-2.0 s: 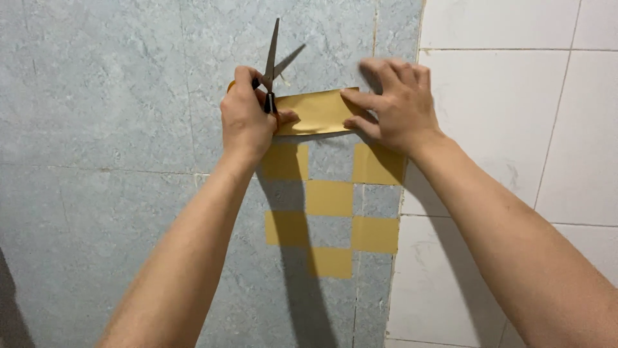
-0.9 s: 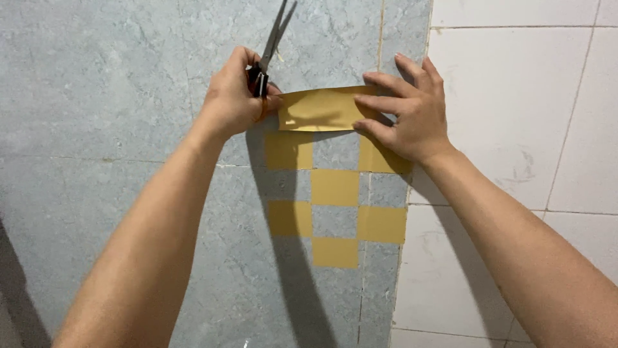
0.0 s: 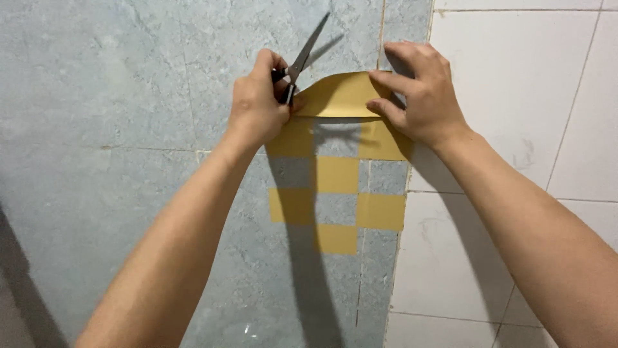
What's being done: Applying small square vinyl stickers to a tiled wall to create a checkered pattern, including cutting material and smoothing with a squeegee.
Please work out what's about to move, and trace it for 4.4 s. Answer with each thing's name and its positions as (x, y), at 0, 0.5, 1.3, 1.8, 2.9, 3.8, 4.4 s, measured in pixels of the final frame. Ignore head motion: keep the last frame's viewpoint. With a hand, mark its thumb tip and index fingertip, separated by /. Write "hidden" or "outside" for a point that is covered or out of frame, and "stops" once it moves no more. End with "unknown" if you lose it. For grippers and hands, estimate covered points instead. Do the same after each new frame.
scissors with black and orange handles: (293, 72) (224, 285) outside outside outside outside outside
gold vinyl sticker with grid backing: (343, 96) (299, 322) outside outside outside outside outside
left hand: (287, 100)/(282, 72) (265, 313)/(241, 273) outside outside outside outside outside
right hand: (369, 104)/(371, 77) (306, 336)/(301, 298) outside outside outside outside outside

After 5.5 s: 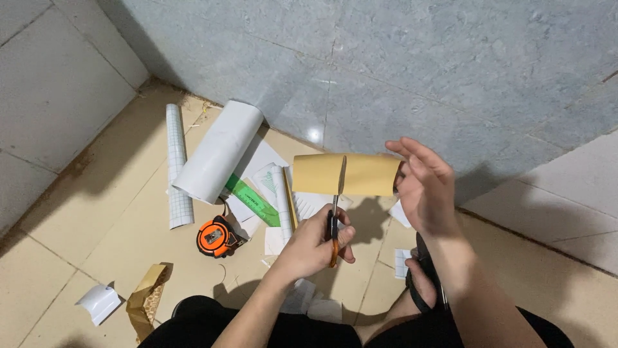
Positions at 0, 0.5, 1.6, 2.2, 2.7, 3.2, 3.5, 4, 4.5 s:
gold vinyl sticker with grid backing: (348, 175) (346, 175) (362, 158) (352, 173) (349, 176) (352, 172) (352, 173) (351, 173) (350, 179)
left hand: (352, 229)/(347, 227) (352, 229)/(347, 227) (359, 240)/(351, 232) (356, 235)/(348, 230) (355, 233)/(349, 229) (356, 235)/(349, 229) (355, 235)/(348, 228) (354, 231)/(346, 226) (353, 230)/(344, 223)
right hand: (412, 159)/(404, 139) (395, 164)/(394, 138) (389, 159)/(399, 152) (376, 171)/(386, 162) (372, 173)/(382, 162) (376, 169)/(386, 160) (376, 170)/(386, 160) (376, 172)/(386, 163) (373, 174)/(383, 163)

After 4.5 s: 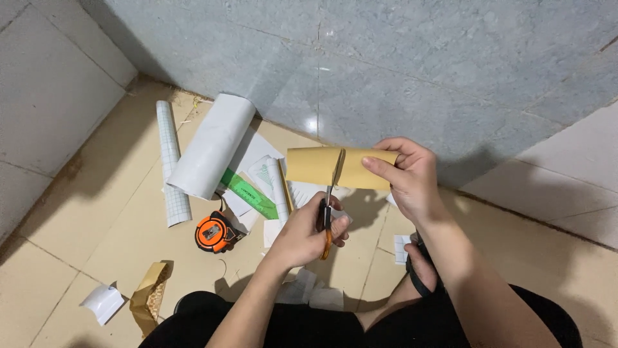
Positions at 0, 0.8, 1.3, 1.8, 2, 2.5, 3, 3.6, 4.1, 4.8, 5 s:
scissors with black and orange handles: (328, 200) (326, 202) (325, 201) (302, 198) (284, 190) (274, 186) (324, 210) (325, 201) (323, 199) (312, 195) (304, 204)
gold vinyl sticker with grid backing: (344, 167) (347, 171) (362, 172) (355, 173) (346, 182) (339, 180) (359, 157) (358, 162) (355, 165) stops
curled gold vinyl offcut: hidden hidden (307, 168) (360, 215) stops
left hand: (349, 219)/(340, 213) (347, 218)/(340, 209) (342, 219)/(340, 211) (327, 201)/(322, 187) (324, 197)/(306, 180) (317, 192)/(297, 179) (349, 226)/(335, 212) (343, 221)/(339, 214) (341, 218)/(339, 210) (330, 210)/(318, 196) (314, 222)/(300, 202)
right hand: (367, 161)/(377, 149) (361, 167)/(372, 155) (361, 167)/(372, 155) (359, 168)/(363, 150) (358, 162)/(350, 154) (343, 197)/(342, 161) (360, 178)/(368, 138) (358, 181)/(366, 144) (353, 185)/(359, 148) (352, 188)/(356, 152) (361, 173)/(363, 148)

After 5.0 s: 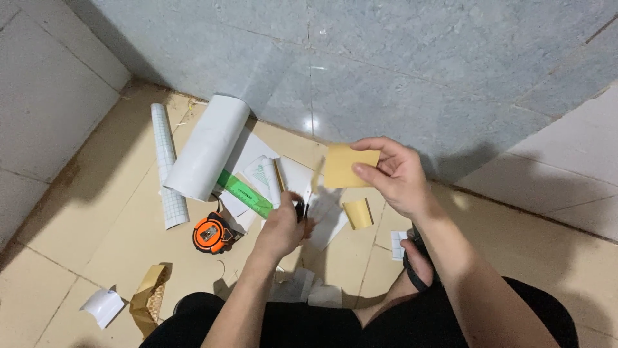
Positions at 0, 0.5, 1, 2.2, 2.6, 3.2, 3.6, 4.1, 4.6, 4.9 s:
scissors with black and orange handles: (303, 205) (309, 224) hidden hidden hidden hidden hidden hidden hidden hidden
gold vinyl sticker with grid backing: (351, 166) (367, 153) hidden hidden hidden hidden hidden hidden (461, 11) (358, 90)
left hand: (313, 222)/(299, 203) (307, 211)/(302, 201) (345, 97)/(346, 86) unknown
right hand: (355, 172)/(357, 147) (384, 158)/(401, 162) unknown

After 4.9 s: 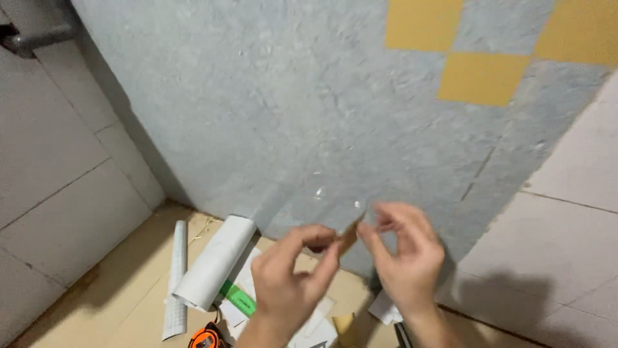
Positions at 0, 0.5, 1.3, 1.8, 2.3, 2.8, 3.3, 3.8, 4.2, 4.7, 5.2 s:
gold vinyl sticker with grid backing: (351, 232) (319, 263) (325, 275) (323, 272) (325, 274) (329, 279) (333, 287) stops
left hand: (333, 247)/(328, 234) (334, 287)/(328, 264) (333, 288)/(330, 278) (329, 284)/(326, 274) (331, 290)/(333, 273) (337, 296)/(335, 278) (340, 296)/(337, 280) (341, 296)/(337, 280) (342, 296)/(337, 280) stops
right hand: (363, 231)/(377, 209) (346, 289)/(338, 263) (351, 288)/(336, 277) (350, 291)/(347, 258) (353, 290)/(352, 254) (356, 303)/(356, 262) (359, 298)/(362, 263) (360, 299)/(360, 254) stops

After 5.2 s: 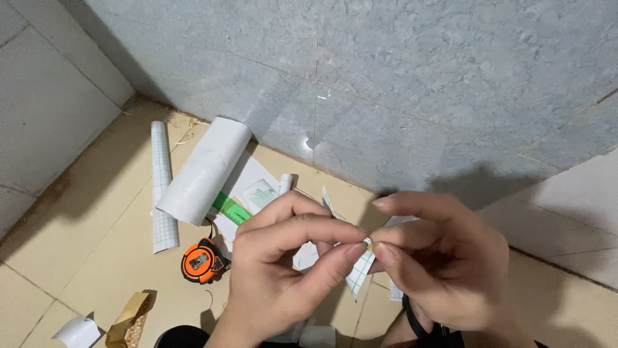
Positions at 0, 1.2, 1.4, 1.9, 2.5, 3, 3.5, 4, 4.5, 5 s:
gold vinyl sticker with grid backing: (349, 243) (338, 207) (336, 204) (330, 201) (326, 199) (325, 197) (325, 197) (322, 198) (321, 195) (321, 191)
left hand: (359, 254)/(359, 236) (350, 231)/(334, 209) (351, 227)/(318, 207) (345, 233)/(301, 215) (345, 236)/(299, 221) (344, 232)/(298, 224) (345, 231)/(303, 230) (343, 232)/(298, 221) (337, 228)/(292, 225) (344, 228)/(303, 235)
right hand: (382, 258)/(389, 202) (375, 237)/(385, 185) (372, 235)/(380, 187) (369, 233)/(369, 190) (369, 234)/(366, 191) (363, 235)/(359, 191) (359, 233)/(359, 191) (358, 232)/(359, 190) (363, 231)/(370, 187) (357, 228)/(373, 184)

